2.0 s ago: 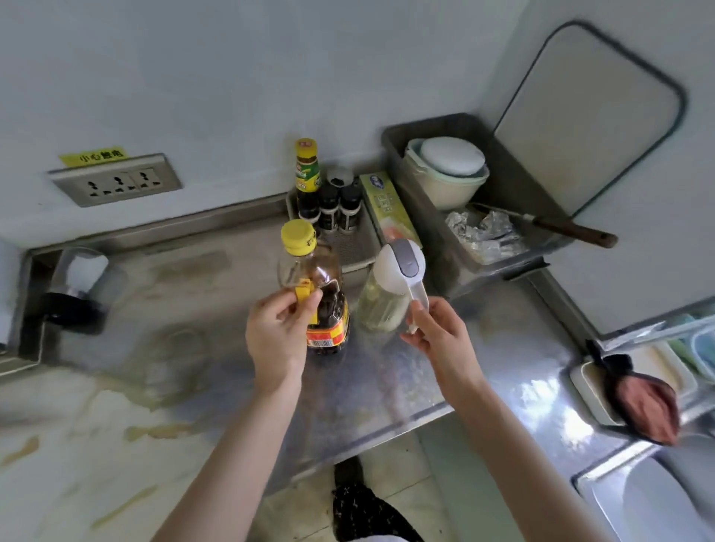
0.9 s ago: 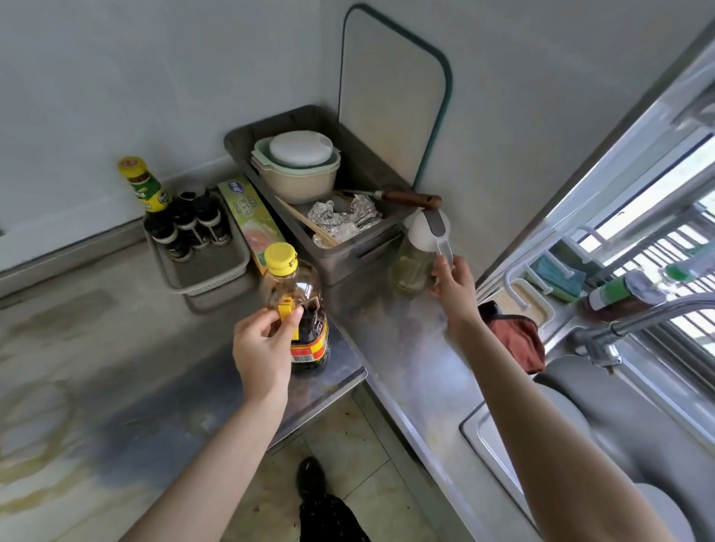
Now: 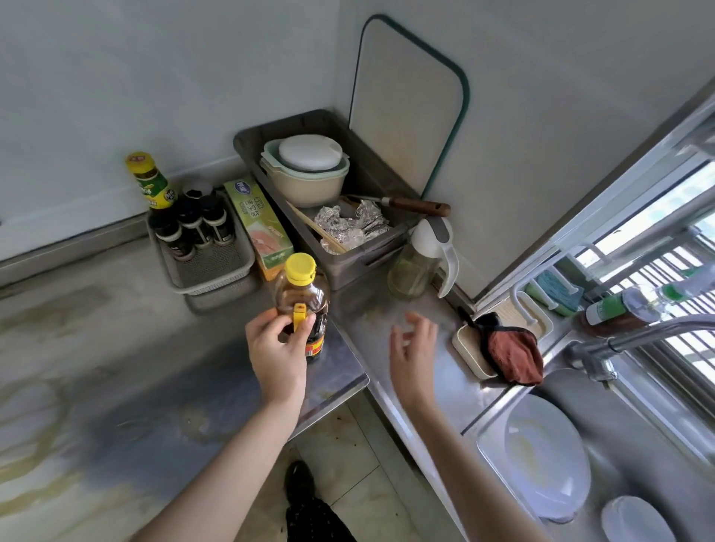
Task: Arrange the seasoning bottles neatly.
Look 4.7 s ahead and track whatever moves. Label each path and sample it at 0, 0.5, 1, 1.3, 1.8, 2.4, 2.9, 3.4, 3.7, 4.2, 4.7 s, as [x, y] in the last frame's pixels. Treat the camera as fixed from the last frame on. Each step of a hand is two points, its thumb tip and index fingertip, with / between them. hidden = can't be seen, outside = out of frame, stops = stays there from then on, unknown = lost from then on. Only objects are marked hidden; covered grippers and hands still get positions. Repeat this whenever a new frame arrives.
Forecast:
large soy sauce bottle with yellow cap and handle: [302, 307] [312, 302] [369, 307] [365, 299] [379, 301] stops
clear squeeze bottle with red nozzle: hidden hidden hidden hidden hidden hidden hidden outside outside [85, 326] [218, 237]
left hand: [312, 317]/[301, 318] [255, 349]/[261, 339] [251, 349]/[262, 344] [259, 352]/[270, 347] [161, 400]/[170, 397] outside outside outside outside [83, 377]/[52, 342] [86, 346]/[76, 338]
right hand: [394, 326]/[402, 316] [305, 318]/[312, 330] [377, 319]/[382, 333] [376, 312]/[382, 324] [273, 396]/[278, 395] outside outside outside outside [80, 336]/[110, 323] [202, 245]/[230, 226]

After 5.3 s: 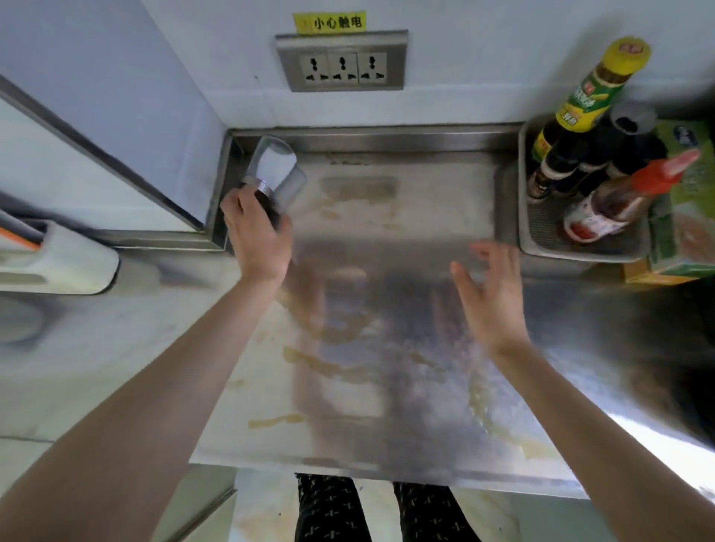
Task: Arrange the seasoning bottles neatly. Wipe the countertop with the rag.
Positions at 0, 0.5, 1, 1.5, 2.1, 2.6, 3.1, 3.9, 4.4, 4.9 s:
glass salt grinder with black top: [265, 179] [266, 177] [456, 222] [572, 177] [562, 206] stops
left hand: [285, 215]/[257, 189] [273, 189]/[235, 162] [488, 234]/[461, 178] [622, 187]/[605, 128] [614, 222]/[589, 157] outside outside outside outside outside
right hand: [456, 266]/[470, 250] [444, 261]/[450, 250] [552, 299]/[560, 288] [620, 337]/[628, 326] [648, 366]/[674, 345] outside outside outside outside outside

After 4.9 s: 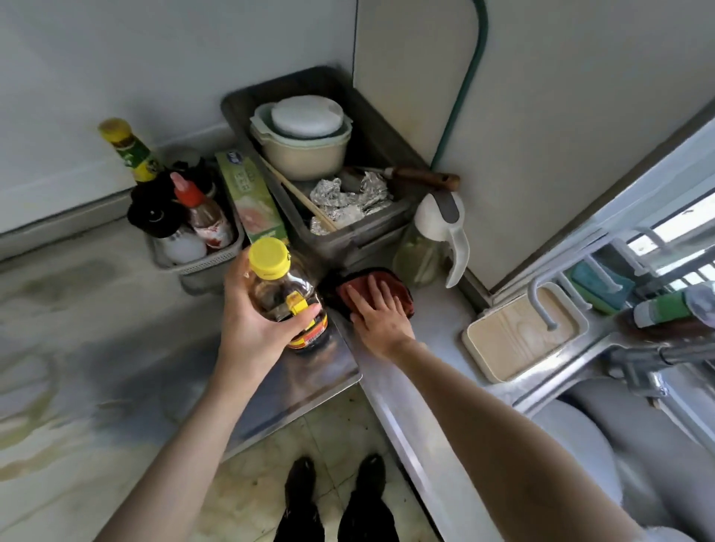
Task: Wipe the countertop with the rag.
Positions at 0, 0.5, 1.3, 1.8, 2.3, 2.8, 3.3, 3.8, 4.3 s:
large soy sauce bottle with yellow cap and handle: [288, 297] [280, 312] [386, 278] [395, 268] [395, 268] [395, 268] hidden hidden hidden
red and black rag: [374, 294] [386, 296] [429, 387] [441, 388] [486, 523] outside outside outside outside
left hand: [319, 308]/[259, 250] [311, 323]/[261, 266] [418, 294]/[370, 235] [409, 325]/[366, 273] [405, 417]/[419, 383] [424, 456]/[435, 413] outside outside outside
right hand: [353, 313]/[349, 285] [370, 312]/[370, 285] [417, 408]/[412, 372] [421, 403]/[431, 370] [453, 541]/[474, 502] outside outside outside outside

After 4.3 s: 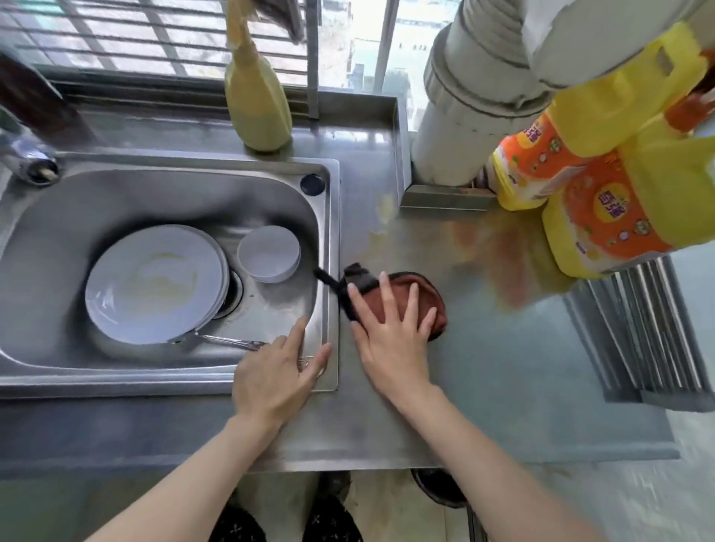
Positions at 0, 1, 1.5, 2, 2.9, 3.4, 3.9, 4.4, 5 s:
red and black rag: [393, 303] [380, 256] [427, 341] [438, 249] [469, 319] [533, 402] [562, 425] [565, 437] [365, 445]
left hand: [325, 346]/[308, 305] [329, 349]/[311, 297] [358, 341]/[330, 294] [358, 342]/[327, 299] [364, 342]/[333, 293] [376, 366]/[359, 318] [421, 430]/[418, 377] [422, 430]/[419, 378] [186, 491]/[176, 435]
right hand: [355, 319]/[356, 283] [360, 269]/[358, 238] [403, 370]/[393, 335] [414, 262]/[411, 234] [442, 336]/[441, 303] [498, 411]/[503, 376] [523, 427]/[536, 393] [533, 437]/[555, 410] [327, 452]/[349, 414]

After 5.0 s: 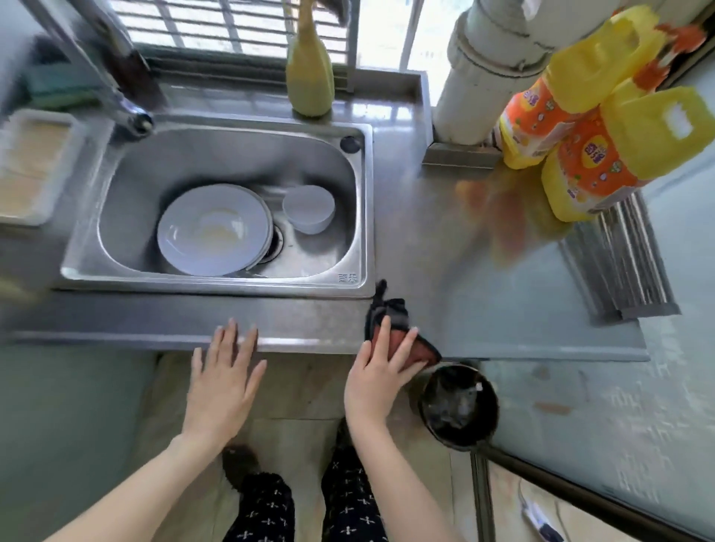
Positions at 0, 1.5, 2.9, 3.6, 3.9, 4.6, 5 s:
red and black rag: [397, 338] [305, 297] [36, 319] outside [8, 290] outside outside
left hand: [262, 359]/[248, 328] [315, 316]/[301, 288] [59, 323]/[50, 301] outside [16, 302]/[15, 285] outside outside
right hand: [366, 341]/[384, 316] [365, 298]/[376, 265] [178, 289]/[201, 265] [55, 285]/[78, 253] [52, 284]/[76, 252] outside/[19, 264] outside

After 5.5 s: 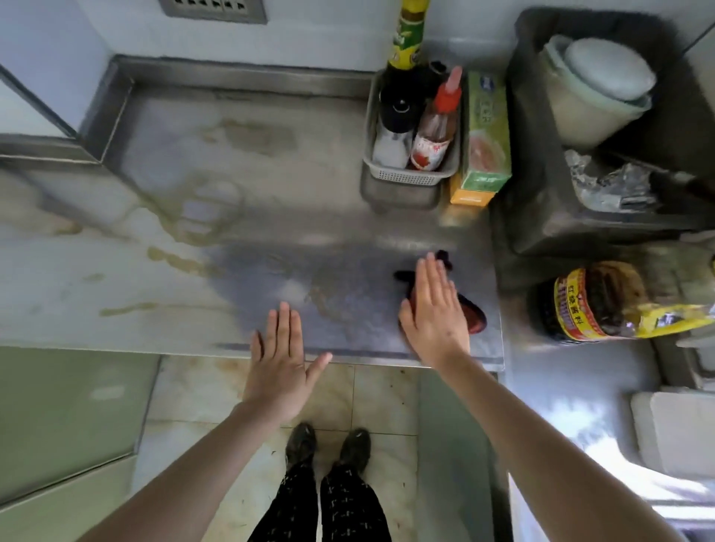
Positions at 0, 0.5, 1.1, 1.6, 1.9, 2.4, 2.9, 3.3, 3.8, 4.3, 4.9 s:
red and black rag: [444, 300] [418, 299] [392, 249] [439, 263] [374, 241] [349, 208] [315, 236] [302, 191] [292, 173] [296, 176] [253, 163]
left hand: [325, 349]/[289, 307] [280, 344]/[234, 293] [273, 336]/[236, 301] [295, 301]/[278, 270] [333, 249]/[320, 233] [366, 219]/[346, 201] [331, 246]/[317, 229] [313, 202]/[309, 184] [295, 191]/[302, 172] [296, 193]/[307, 177] [253, 177]/[265, 164]
right hand: [406, 297]/[425, 258] [384, 295]/[405, 259] [362, 248]/[378, 224] [412, 258]/[429, 238] [354, 236]/[355, 218] [440, 253]/[449, 234] [397, 237]/[404, 218] [369, 233]/[376, 212] [347, 215]/[368, 198] stops

